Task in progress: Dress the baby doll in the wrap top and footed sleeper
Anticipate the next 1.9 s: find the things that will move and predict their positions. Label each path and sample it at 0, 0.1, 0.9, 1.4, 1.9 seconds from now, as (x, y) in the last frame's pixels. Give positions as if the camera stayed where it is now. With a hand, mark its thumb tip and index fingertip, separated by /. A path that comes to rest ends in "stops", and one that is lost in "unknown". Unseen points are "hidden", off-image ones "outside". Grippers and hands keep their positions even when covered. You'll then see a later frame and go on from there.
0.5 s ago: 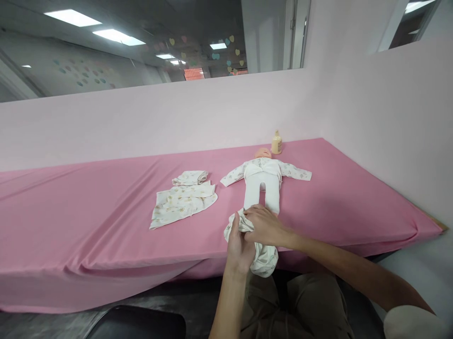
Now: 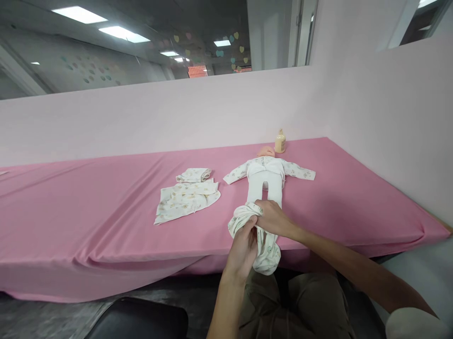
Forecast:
white patterned baby pants: (261, 240) (262, 240) (266, 237) (261, 240) (268, 234)
left hand: (257, 216)/(259, 210) (258, 216)/(260, 210) (262, 221)/(248, 206) (269, 213)/(265, 205) (245, 199)/(244, 197)
right hand: (256, 217)/(261, 218) (257, 216)/(263, 216) (254, 201)/(255, 198) (279, 251)/(279, 249) (288, 230)/(289, 235)

